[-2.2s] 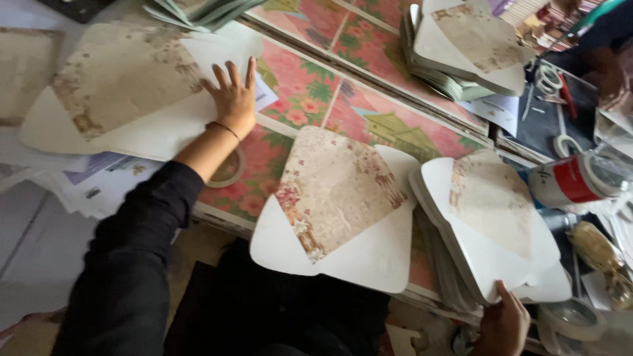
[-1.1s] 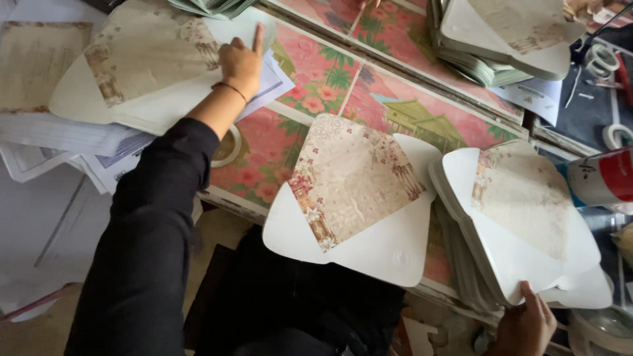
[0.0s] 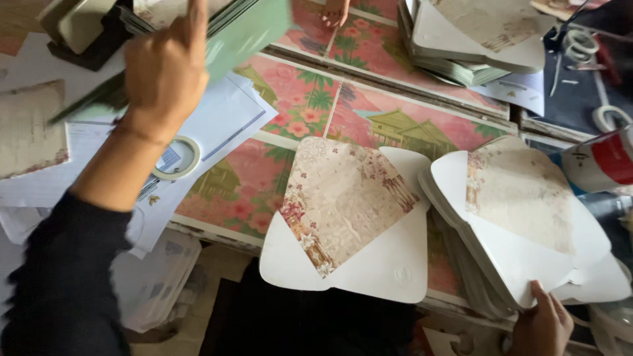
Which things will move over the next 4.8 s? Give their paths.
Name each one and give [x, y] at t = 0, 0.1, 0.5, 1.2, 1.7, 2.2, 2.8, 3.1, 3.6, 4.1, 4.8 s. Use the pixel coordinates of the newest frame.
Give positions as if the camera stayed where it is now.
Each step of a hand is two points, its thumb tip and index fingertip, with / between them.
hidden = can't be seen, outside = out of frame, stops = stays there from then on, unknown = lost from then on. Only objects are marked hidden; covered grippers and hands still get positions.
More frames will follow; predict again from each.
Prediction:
stack of floral-lined green envelopes: [203, 49] [232, 33] [318, 58] [305, 86] stops
white tape roll: [175, 156] [175, 156] [175, 156] [175, 156] [173, 152] [303, 242] [333, 255] [333, 254] [336, 253] [332, 258] [328, 259]
printed form with purple panels: [188, 143] [188, 143] [188, 143] [188, 143] [188, 143] [188, 143] [188, 143] [188, 143] [188, 143] [176, 158] [204, 179]
left hand: [179, 52]/outside [210, 27]/outside [330, 74]/[375, 63] [216, 174]/[190, 139] [193, 168]/[166, 147] [282, 212]/[279, 192] [320, 237]/[298, 197] [320, 236]/[305, 198] [264, 190]/[251, 139] [224, 159]/[218, 137] [254, 206]/[240, 178]
right hand: [534, 303]/[533, 283] [536, 305]/[533, 281] [536, 300]/[537, 281] [521, 299]/[554, 280] [536, 302]/[549, 295] [492, 286]/[505, 274] [380, 247]/[370, 242] [379, 249]/[373, 234] [373, 251]/[370, 235] [369, 255]/[365, 237] [365, 256]/[362, 239]

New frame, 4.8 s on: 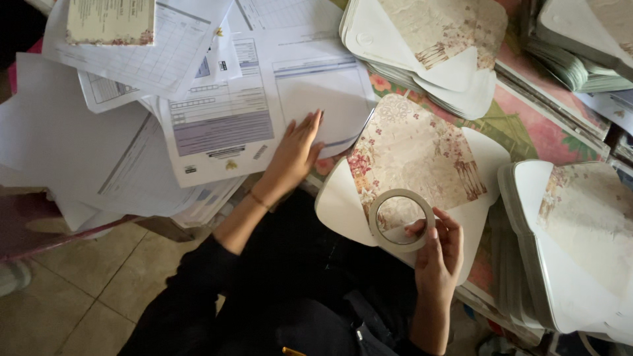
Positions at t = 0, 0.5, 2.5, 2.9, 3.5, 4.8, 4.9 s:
white tape roll: [402, 220] [396, 223] [442, 198] stops
printed form with purple panels: [272, 104] [275, 105] outside [602, 169] [512, 223] stops
left hand: [324, 146]/[320, 112] [229, 134]/[153, 111] [562, 70]/[572, 36] [529, 100]/[530, 31] [425, 149]/[439, 91] [423, 143]/[437, 102] [423, 143]/[438, 101]
right hand: [434, 228]/[434, 211] [430, 233]/[429, 216] outside outside [612, 319]/outside [416, 202]/[442, 181] [417, 202]/[442, 181]

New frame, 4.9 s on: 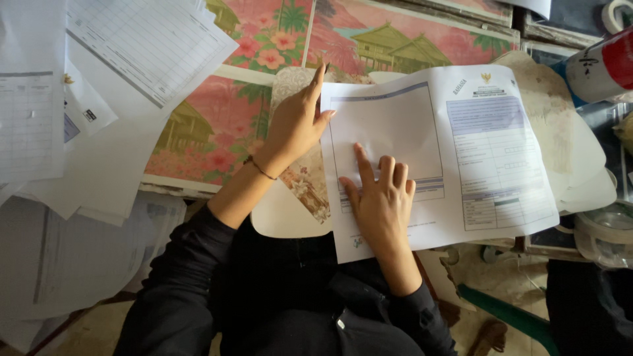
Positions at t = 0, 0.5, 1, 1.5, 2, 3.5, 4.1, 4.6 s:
white tape roll: [369, 160] [369, 160] [369, 160] [369, 160] [376, 203] [391, 242] [394, 238] [393, 217]
printed form with purple panels: [442, 160] [441, 160] [250, 48] [80, 57] [117, 83] stops
left hand: [332, 112]/[323, 65] [331, 113]/[325, 58] [110, 82]/[75, 66] [8, 172]/outside [349, 196]/[327, 135] [391, 246]/[386, 187] [390, 236]/[382, 177] [401, 245]/[407, 206]
right hand: [342, 179]/[359, 146] [340, 181]/[360, 156] [400, 211]/[412, 183] [360, 206]/[369, 174] [421, 224]/[401, 223] [424, 258]/[395, 273] [427, 253]/[388, 264] [410, 250]/[386, 256]

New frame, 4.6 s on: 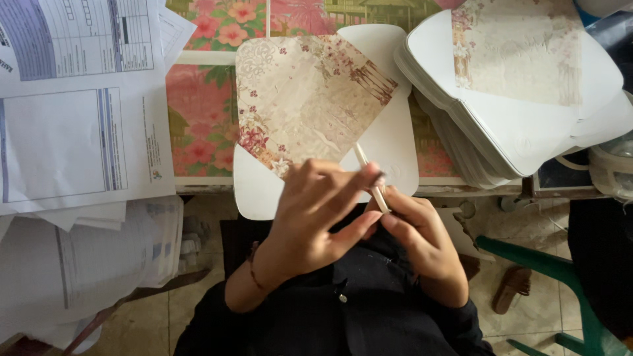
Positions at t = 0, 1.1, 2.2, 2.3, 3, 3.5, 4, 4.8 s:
white tape roll: [371, 181] [376, 177] [421, 228] [416, 230] [400, 233] [433, 228] [435, 213] [426, 232]
white envelope with floral liner: [324, 119] [324, 119] [324, 119] [324, 119] [324, 119] [324, 119] [321, 105] [311, 113]
left hand: [379, 210]/[369, 168] [378, 208]/[335, 141] [331, 182]/[288, 136] [319, 184]/[280, 132] [328, 199]/[284, 135] [334, 200]/[299, 136] [337, 151]/[359, 127] [355, 183]/[370, 166]
right hand: [385, 214]/[366, 224] [373, 210]/[364, 178] [371, 195]/[373, 195] [362, 199]/[367, 200] [346, 198]/[354, 183] [388, 191]/[398, 195] [386, 173]/[393, 170] [380, 189]/[386, 184]

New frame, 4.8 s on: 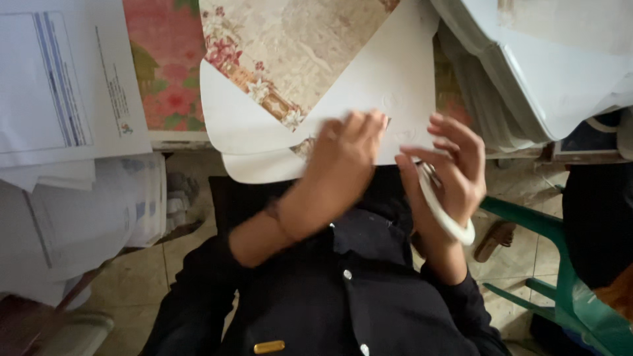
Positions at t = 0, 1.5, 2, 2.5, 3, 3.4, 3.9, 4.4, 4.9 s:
white tape roll: [445, 203] [471, 180] [441, 179] [451, 198] [440, 200] [421, 194] [390, 194] [458, 189] [469, 182]
white envelope with floral liner: [316, 51] [323, 28] [313, 8] [313, 8] [313, 8] [313, 8] [313, 8] [313, 8] outside
white envelope with floral liner: [282, 166] [290, 138] [317, 112] [317, 112] [317, 112] [317, 112] [317, 112] [317, 112] [308, 84]
white envelope with floral liner: hidden [307, 157] [307, 157] [307, 157] [307, 157] [307, 157] [307, 157] [307, 157] [296, 123]
left hand: [366, 142]/[386, 122] [355, 114]/[390, 84] [383, 143]/[388, 128] [370, 145]/[390, 120] [381, 162]/[393, 117] [312, 147]/[302, 82] [324, 164]/[308, 85] [327, 157]/[313, 87] [348, 111]/[383, 79]
right hand: [398, 152]/[406, 147] [421, 133]/[435, 132] [403, 131]/[408, 132] [407, 151]/[409, 146] [390, 153]/[397, 135] [363, 158]/[371, 149] [336, 160]/[344, 160] [405, 151]/[419, 154] [410, 136]/[429, 136]

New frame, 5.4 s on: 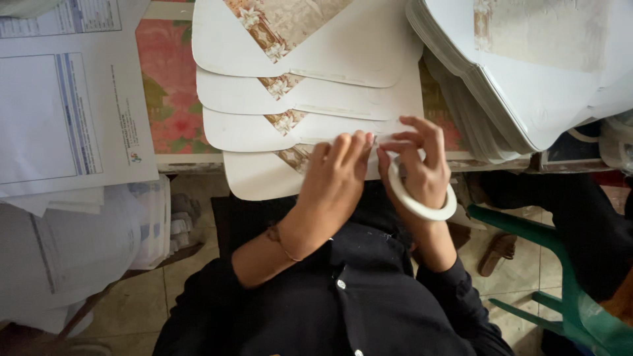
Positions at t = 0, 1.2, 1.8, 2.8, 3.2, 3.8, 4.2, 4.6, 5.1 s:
white tape roll: [421, 188] [386, 209] [447, 203] [418, 197] [394, 208] [441, 209] [444, 204] [437, 177] [423, 210]
white envelope with floral liner: [297, 20] [297, 20] [297, 20] [297, 20] [297, 20] [297, 20] [297, 20] outside outside
white envelope with floral liner: [297, 94] [297, 94] [297, 94] [297, 94] [297, 94] [297, 94] [297, 94] [329, 19] [319, 23]
white envelope with floral liner: [297, 129] [297, 129] [297, 129] [297, 129] [297, 129] [297, 129] [297, 129] [291, 32] [286, 39]
white envelope with floral liner: [292, 170] [292, 170] [292, 170] [292, 170] [292, 170] [292, 170] [292, 170] [298, 77] [292, 79]
white envelope with floral liner: hidden hidden hidden [304, 173] [304, 173] [304, 173] [304, 173] [300, 129] [299, 126]
left hand: [357, 161]/[369, 139] [318, 184]/[300, 113] [342, 178]/[342, 109] [367, 158]/[375, 154] [311, 175]/[314, 119] [316, 184]/[312, 119] [370, 190]/[383, 131] [339, 132]/[366, 103] [373, 153]/[379, 137]
right hand: [383, 146]/[388, 149] [332, 184]/[331, 179] [396, 169]/[410, 165] [382, 154]/[388, 158] [342, 182]/[343, 176] [387, 173]/[397, 168] [398, 168]/[411, 166] [385, 148]/[396, 141] [382, 171]/[388, 167]

